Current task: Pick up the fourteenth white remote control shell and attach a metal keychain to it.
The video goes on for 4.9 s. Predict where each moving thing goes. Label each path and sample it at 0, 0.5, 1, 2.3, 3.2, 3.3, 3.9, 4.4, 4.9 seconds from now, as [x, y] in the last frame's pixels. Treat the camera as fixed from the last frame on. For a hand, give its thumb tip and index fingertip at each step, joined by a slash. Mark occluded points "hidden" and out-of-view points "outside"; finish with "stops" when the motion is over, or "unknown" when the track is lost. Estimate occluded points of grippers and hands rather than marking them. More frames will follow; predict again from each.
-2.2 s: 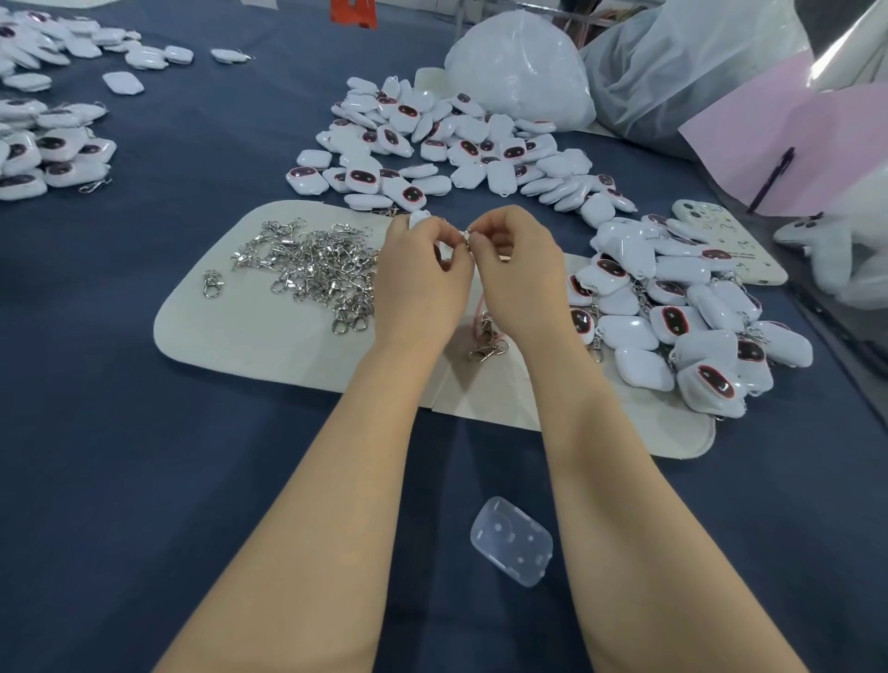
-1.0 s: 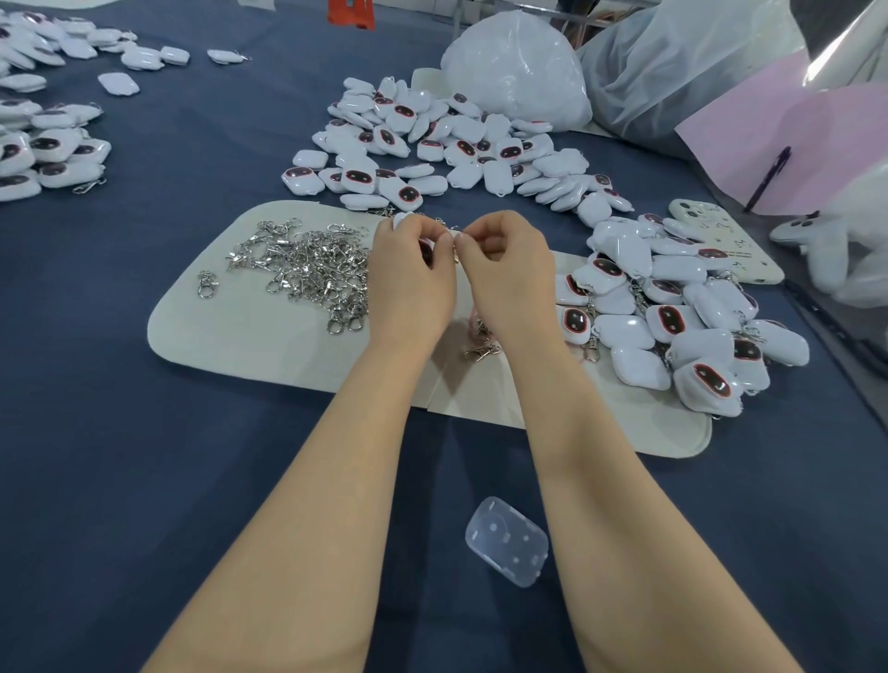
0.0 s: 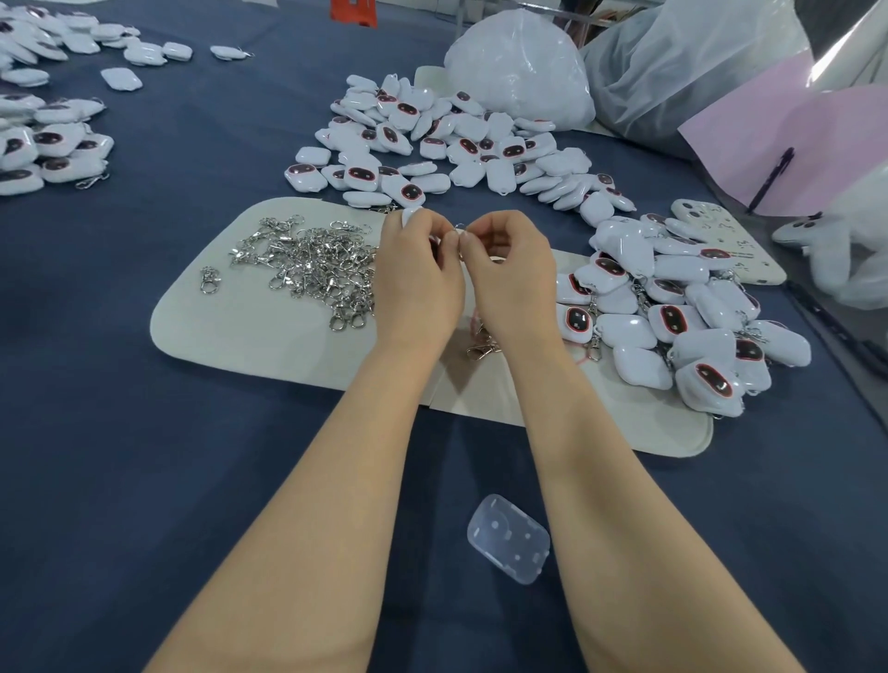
white remote control shell: [420, 228] [421, 228] [415, 229] [449, 245] [446, 252] [446, 250] [449, 251] [468, 251] [445, 241]
metal keychain clasp: [461, 232] [460, 233] [453, 232] [478, 238] [468, 236] [470, 227] [478, 246] [490, 225] [480, 242]
left hand: [444, 227]/[447, 230] [443, 228]/[449, 231] [438, 229]/[444, 233] [464, 252]/[464, 236] [441, 244]/[457, 232] [452, 241]/[465, 226] [452, 238]/[453, 238] [465, 243]/[469, 249] [447, 225]/[443, 220]
right hand: [466, 234]/[467, 230] [465, 234]/[469, 228] [458, 242]/[464, 235] [487, 243]/[487, 239] [474, 245]/[463, 232] [476, 234]/[468, 222] [493, 240]/[479, 240] [496, 229]/[491, 218] [496, 238]/[483, 238]

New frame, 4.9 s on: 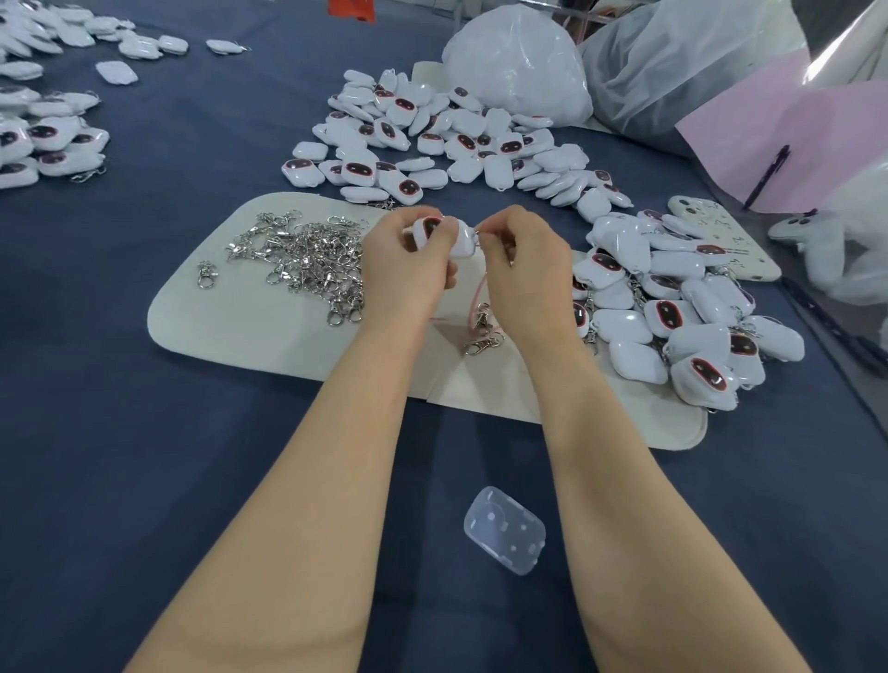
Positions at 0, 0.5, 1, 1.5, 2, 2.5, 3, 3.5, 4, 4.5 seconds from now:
white remote control shell: [443, 236] [455, 235] [446, 230] [455, 231] [677, 269] stops
white remote control shell: [401, 186] [401, 186] [401, 186] [401, 186] [401, 186] [401, 186] [397, 167] [436, 215] [396, 229] [392, 228]
metal keychain clasp: [477, 237] [476, 213] [481, 226] [478, 267] hidden hidden hidden hidden hidden hidden
metal keychain clasp: hidden hidden hidden hidden hidden hidden hidden hidden [442, 285] [459, 252]
left hand: [445, 220]/[440, 214] [450, 225]/[454, 234] [446, 219]/[442, 216] [443, 220]/[456, 185] [340, 212]/[347, 204] [357, 198]/[362, 189] [368, 164]/[368, 158] [431, 210]/[429, 211] [393, 222]/[385, 219] [401, 228]/[394, 205]
right hand: [493, 233]/[480, 233] [483, 221]/[478, 215] [496, 223]/[485, 223] [477, 225]/[472, 208] [601, 208]/[622, 168] [404, 210]/[400, 179] [399, 185]/[413, 167] [483, 189]/[476, 213] [441, 283]/[448, 263] [469, 249]/[466, 252]

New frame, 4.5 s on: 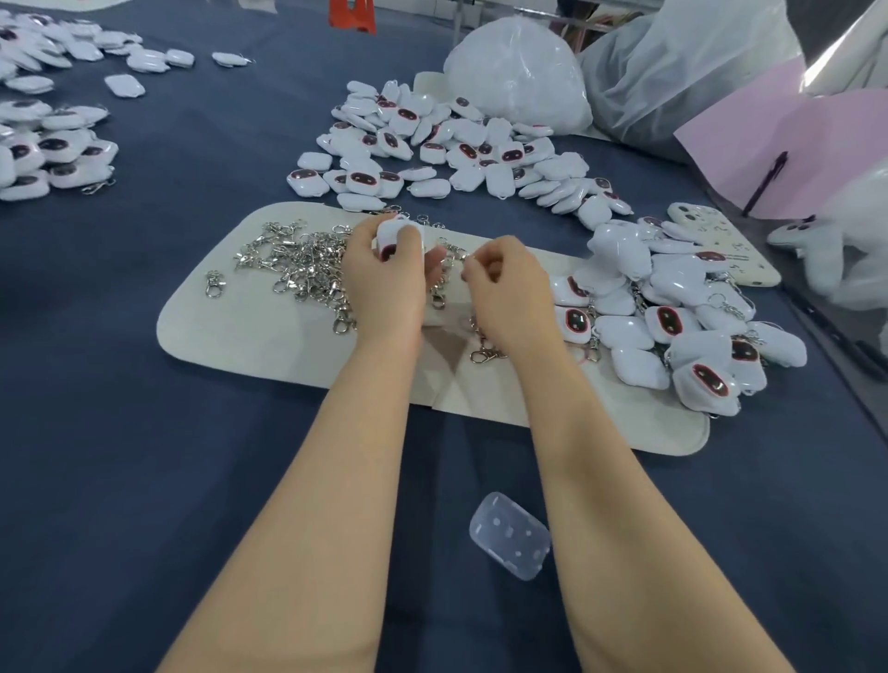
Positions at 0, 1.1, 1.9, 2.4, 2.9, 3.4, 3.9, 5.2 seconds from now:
white remote control shell: [397, 239] [440, 259] [434, 250] [428, 246] [430, 250] stops
left hand: [405, 237]/[398, 215] [472, 260]/[476, 257] [453, 236]/[458, 238] [444, 232]/[452, 229] [447, 239]/[455, 238] [456, 247]/[464, 247] [450, 238]/[458, 244] [457, 243]/[466, 252]
right hand: [471, 257]/[468, 260] [479, 243]/[469, 241] [488, 254]/[473, 249] [459, 258]/[450, 244] [465, 254]/[458, 244] [472, 242]/[472, 232] [467, 245]/[468, 238] [469, 255]/[476, 251]

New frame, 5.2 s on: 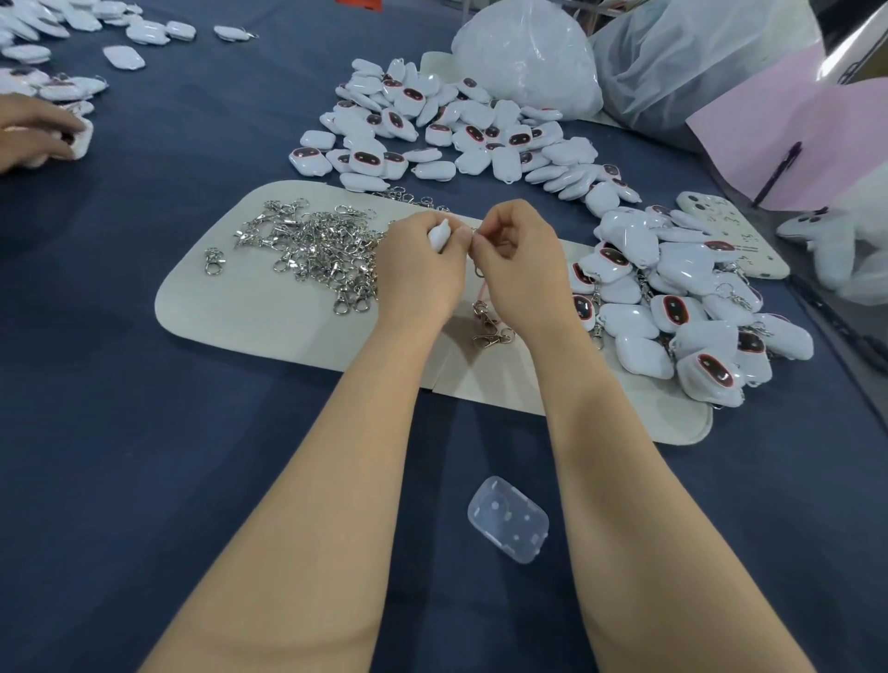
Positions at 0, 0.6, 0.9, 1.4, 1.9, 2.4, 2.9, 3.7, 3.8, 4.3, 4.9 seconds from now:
metal keychain clasp: [477, 258] [482, 267] [486, 266] [484, 264] [480, 260] [483, 262] [477, 252] [474, 245] [473, 238] [472, 238] [476, 251]

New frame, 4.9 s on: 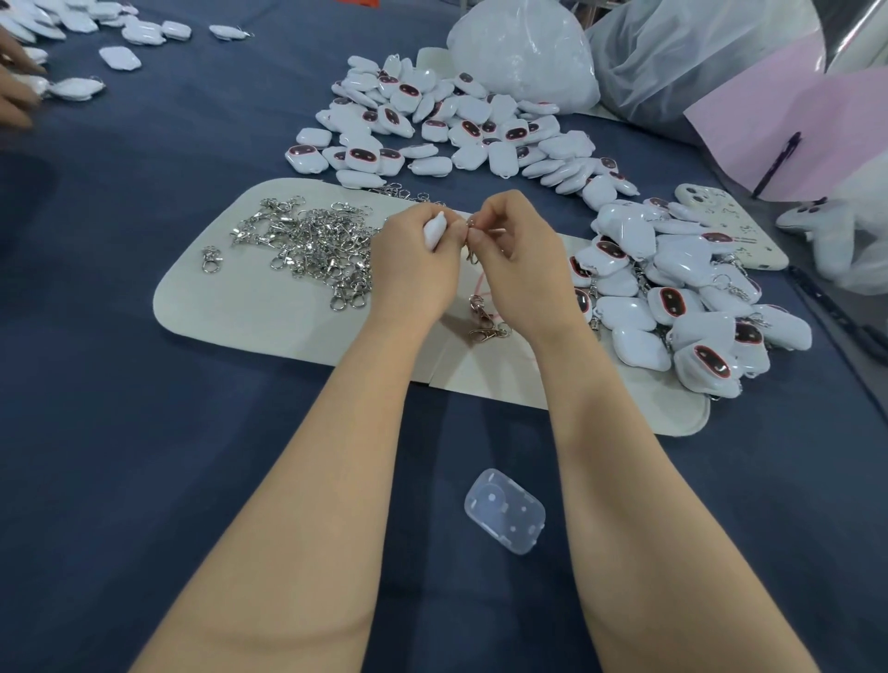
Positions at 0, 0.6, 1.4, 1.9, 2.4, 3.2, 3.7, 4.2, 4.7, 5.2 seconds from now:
white remote control shell: [434, 230] [447, 246] [464, 244] [463, 247] [450, 246] [446, 241] [446, 233] [439, 229] [449, 237] [429, 228]
metal keychain clasp: [472, 246] [493, 252] [499, 248] [494, 254] [486, 261] [468, 230] [474, 232] [474, 233] [470, 223] [464, 230]
left hand: [456, 221]/[465, 228] [480, 250]/[465, 228] [457, 203]/[466, 205] [480, 243]/[477, 240] [464, 241]/[469, 238] [449, 234]/[442, 237] [449, 220]/[455, 222] [442, 213]/[445, 212] [444, 224]/[445, 234] [431, 209]/[431, 222]
right hand: [473, 234]/[475, 226] [498, 233]/[499, 230] [508, 230]/[508, 225] [496, 231]/[499, 229] [487, 245]/[485, 241] [474, 234]/[465, 219] [479, 209]/[471, 208] [476, 241]/[466, 232] [480, 219]/[473, 216] [471, 229]/[474, 210]

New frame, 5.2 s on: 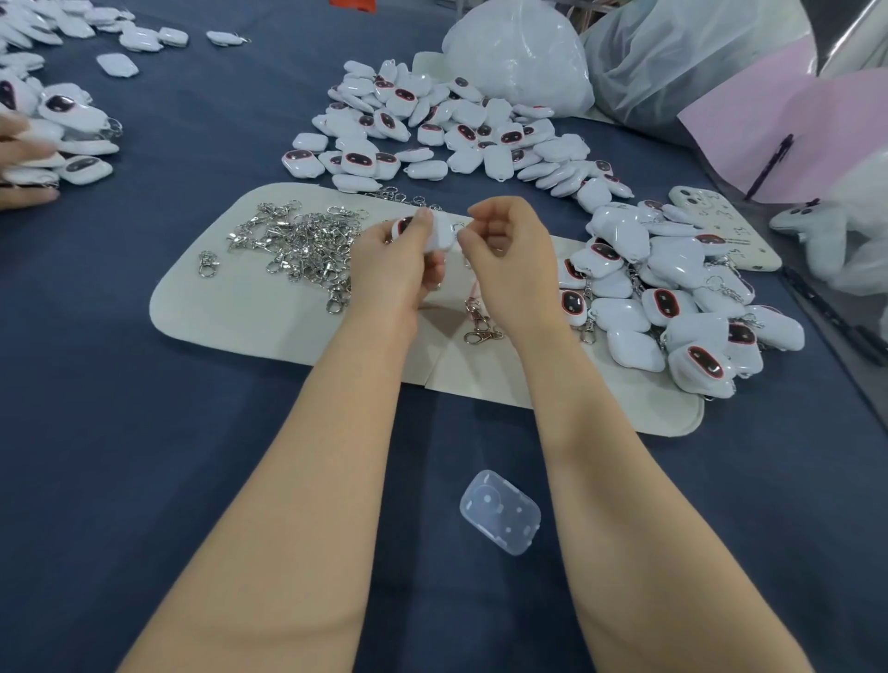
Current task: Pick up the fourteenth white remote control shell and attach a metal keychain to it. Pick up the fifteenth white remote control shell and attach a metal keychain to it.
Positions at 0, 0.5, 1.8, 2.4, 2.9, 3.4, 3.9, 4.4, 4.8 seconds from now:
white remote control shell: [425, 232] [441, 232] [619, 312] stops
white remote control shell: [427, 169] [427, 169] [427, 169] [424, 157] [436, 147] [408, 220] [428, 224] [445, 236] [435, 228]
metal keychain clasp: hidden hidden hidden hidden hidden [445, 278] [475, 249] [478, 237] [468, 229]
left hand: [426, 212]/[427, 226] [437, 221]/[439, 232] [367, 199]/[375, 192] [394, 139]/[400, 129] [427, 144]/[438, 153] [406, 223]/[403, 215] [438, 231]/[423, 218] [477, 237]/[460, 259] [462, 221]/[460, 239]
right hand: [466, 233]/[469, 213] [469, 218]/[467, 216] [572, 179]/[578, 141] [429, 159]/[430, 152] [477, 161]/[468, 193] [453, 275]/[446, 259] [492, 228]/[481, 217] [492, 227]/[477, 212] [475, 234]/[467, 226]

